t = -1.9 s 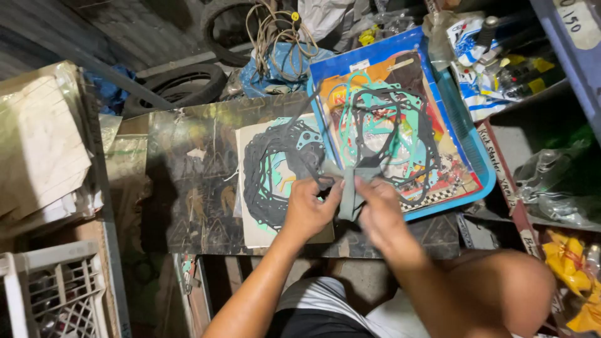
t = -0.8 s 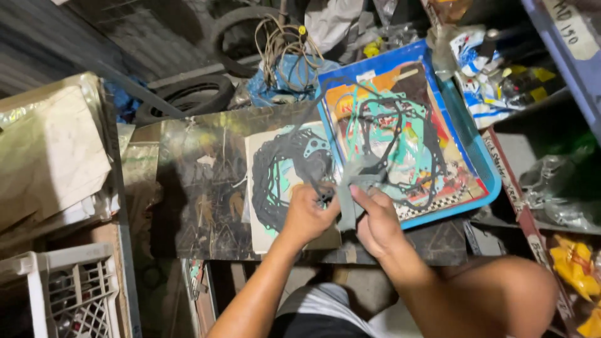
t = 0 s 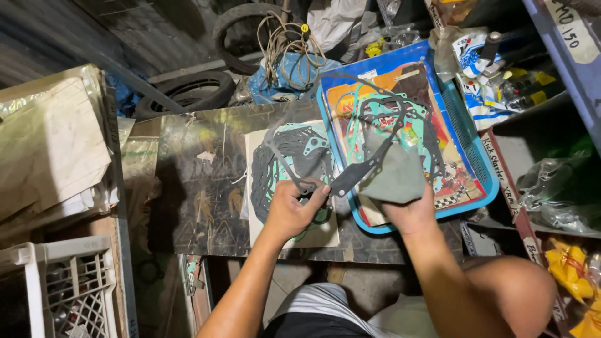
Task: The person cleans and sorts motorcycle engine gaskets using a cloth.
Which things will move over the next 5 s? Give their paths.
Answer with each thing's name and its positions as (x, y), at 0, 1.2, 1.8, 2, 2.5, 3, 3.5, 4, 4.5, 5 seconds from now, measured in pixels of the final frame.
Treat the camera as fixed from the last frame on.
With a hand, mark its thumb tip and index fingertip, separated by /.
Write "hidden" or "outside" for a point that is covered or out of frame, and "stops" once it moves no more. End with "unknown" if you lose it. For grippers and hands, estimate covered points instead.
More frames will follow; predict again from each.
grey-green cloth: (394, 174) (381, 177) (407, 169) (374, 179) (365, 190) (414, 168) (377, 185) (364, 195) (350, 205) (379, 183)
large black gasket with wide tabs: (336, 133) (342, 149) (322, 153) (328, 148) (335, 151) (327, 152) (319, 136) (310, 146) (305, 138) (320, 140)
left hand: (327, 187)/(324, 195) (337, 188)/(343, 195) (314, 184)/(320, 187) (323, 183)/(328, 190) (340, 191)/(343, 194) (323, 189)/(325, 194) (302, 181)/(307, 182) (329, 198)/(330, 196) (323, 191)/(325, 186) (319, 200)/(321, 197)
right hand: (418, 160)/(397, 148) (394, 165)/(379, 159) (421, 158)/(414, 152) (395, 170)/(379, 165) (367, 180)/(358, 177) (424, 158)/(414, 149) (382, 174)/(374, 166) (368, 185)/(363, 179) (347, 198)/(341, 190) (385, 173)/(379, 165)

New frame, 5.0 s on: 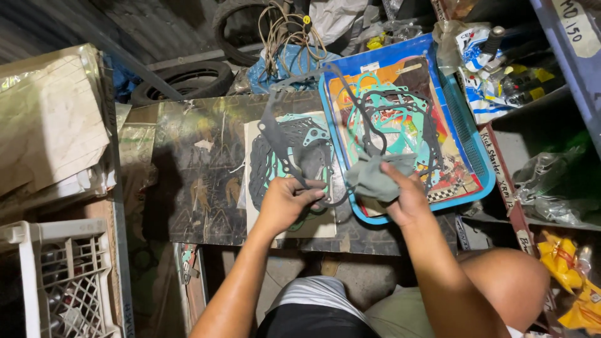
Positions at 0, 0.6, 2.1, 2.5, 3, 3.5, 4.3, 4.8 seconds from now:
grey-green cloth: (378, 177) (372, 175) (380, 169) (368, 174) (365, 175) (395, 165) (345, 184) (363, 181)
large black gasket with wide tabs: (321, 131) (333, 128) (311, 147) (317, 147) (327, 156) (332, 146) (298, 159) (317, 164)
left hand: (319, 192)/(321, 188) (294, 169)/(297, 158) (319, 193)/(323, 182) (328, 195)/(332, 184) (341, 194)/(344, 196) (329, 195)/(330, 197) (312, 166)/(310, 163) (344, 182)/(340, 178)
right hand: (386, 166)/(379, 158) (381, 167)/(371, 159) (388, 163)/(383, 157) (363, 176)/(354, 167) (362, 176)/(356, 167) (397, 159)/(393, 148) (339, 194)/(341, 185) (356, 180)/(353, 175)

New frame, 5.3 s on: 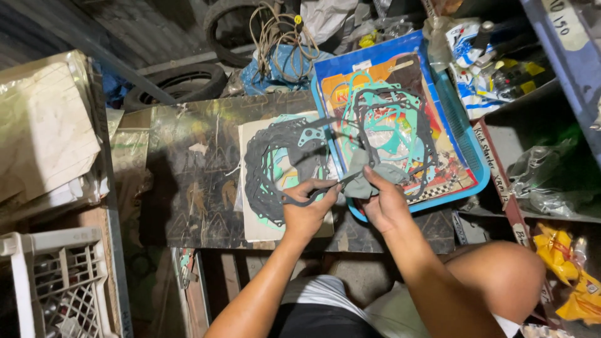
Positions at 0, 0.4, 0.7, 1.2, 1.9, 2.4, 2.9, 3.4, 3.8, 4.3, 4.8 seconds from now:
grey-green cloth: (372, 177) (369, 166) (369, 177) (387, 162) (394, 163) (377, 169) (372, 180) (371, 179) (376, 168) (383, 167) (372, 173)
large black gasket with wide tabs: (314, 158) (304, 161) (311, 164) (301, 161) (303, 158) (343, 133) (342, 131) (339, 133) (326, 131) (310, 133) (324, 125)
left hand: (336, 188)/(334, 183) (328, 184)/(326, 180) (336, 187)/(333, 184) (319, 181)/(316, 176) (326, 184)/(323, 180) (333, 180)/(331, 165) (342, 172)/(338, 167) (345, 179)/(342, 173) (335, 182)/(334, 177) (317, 176)/(317, 168) (326, 184)/(326, 174)
right hand: (369, 169)/(366, 161) (379, 167)/(369, 162) (356, 176)/(353, 178) (388, 161)/(385, 161) (384, 160)/(385, 156) (368, 171)/(362, 170) (354, 186)/(354, 181) (355, 183)/(352, 181) (375, 169)/(376, 167) (385, 168)/(384, 165) (376, 172)/(373, 177)

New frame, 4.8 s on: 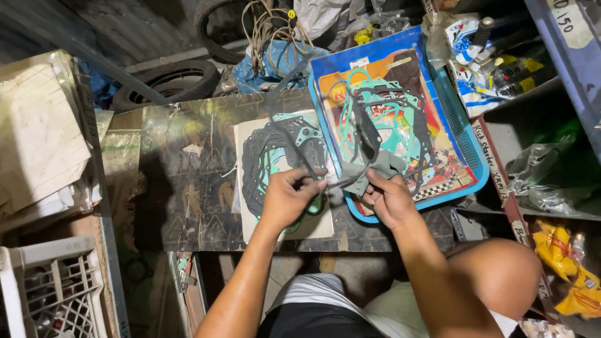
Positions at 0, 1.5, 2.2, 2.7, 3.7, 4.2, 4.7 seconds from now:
grey-green cloth: (369, 173) (367, 173) (368, 170) (372, 177) (442, 181) (395, 169) (303, 201)
large black gasket with wide tabs: (321, 125) (324, 134) (329, 130) (349, 132) (380, 130) (395, 136) (395, 136)
left hand: (323, 185)/(323, 175) (340, 196)/(340, 179) (336, 178)/(333, 175) (345, 189)/(344, 185) (340, 138)/(322, 113) (295, 183)/(292, 177) (281, 206)/(282, 197)
right hand: (374, 172)/(371, 176) (371, 170)/(370, 170) (365, 173)/(359, 177) (354, 181)/(353, 184) (449, 161)/(448, 173) (366, 184)/(382, 172) (325, 199)/(322, 199)

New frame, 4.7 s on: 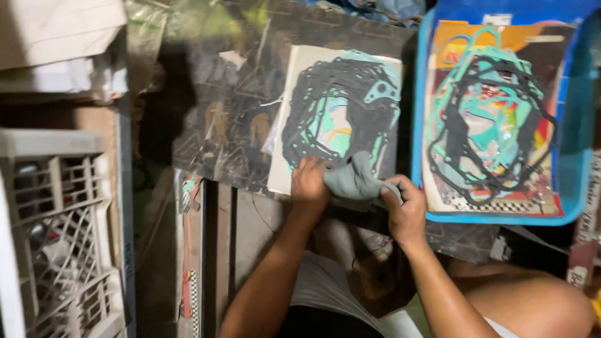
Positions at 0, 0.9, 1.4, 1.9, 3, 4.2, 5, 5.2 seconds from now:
grey-green cloth: (358, 181) (370, 207) (360, 198) (346, 169) (333, 162) (415, 196) (468, 177) (478, 177)
thin black gasket: (340, 131) (340, 131) (344, 143) (347, 147) (351, 155) (458, 176) (482, 197) (479, 199)
left hand: (323, 174)/(327, 164) (344, 196)/(338, 186) (343, 187)/(341, 166) (329, 158)/(326, 142) (318, 152)/(312, 137) (430, 191)/(429, 178) (479, 207)/(471, 203) (491, 206)/(479, 203)
right hand: (387, 189)/(382, 187) (395, 195)/(385, 177) (377, 174)/(379, 158) (356, 136)/(357, 123) (345, 138)/(341, 126) (436, 191)/(420, 164) (487, 189)/(462, 182) (503, 182)/(479, 177)

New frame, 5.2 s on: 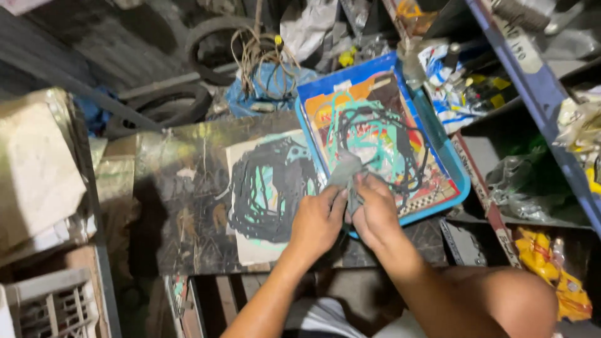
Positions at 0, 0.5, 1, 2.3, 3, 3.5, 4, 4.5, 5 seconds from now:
grey-green cloth: (347, 178) (357, 196) (355, 192) (346, 192) (358, 189) (358, 190) (370, 192) (382, 195) (355, 197)
thin black gasket: (366, 193) (363, 188) (372, 205) (363, 204) (365, 206) (350, 224) (366, 198) (379, 190) (366, 191)
left hand: (345, 193)/(345, 194) (348, 192)/(348, 200) (351, 205)/(346, 203) (336, 209)/(331, 207) (344, 207)/(339, 208) (354, 197)/(344, 197) (358, 199)/(351, 199) (365, 203)/(361, 199) (342, 193)/(343, 194)
right hand: (362, 175)/(350, 178) (369, 183)/(356, 178) (356, 193)/(351, 187) (353, 188)/(343, 186) (377, 179)/(366, 174) (364, 185)/(354, 181) (393, 174)/(381, 169) (409, 178)/(393, 173) (367, 186)/(359, 181)

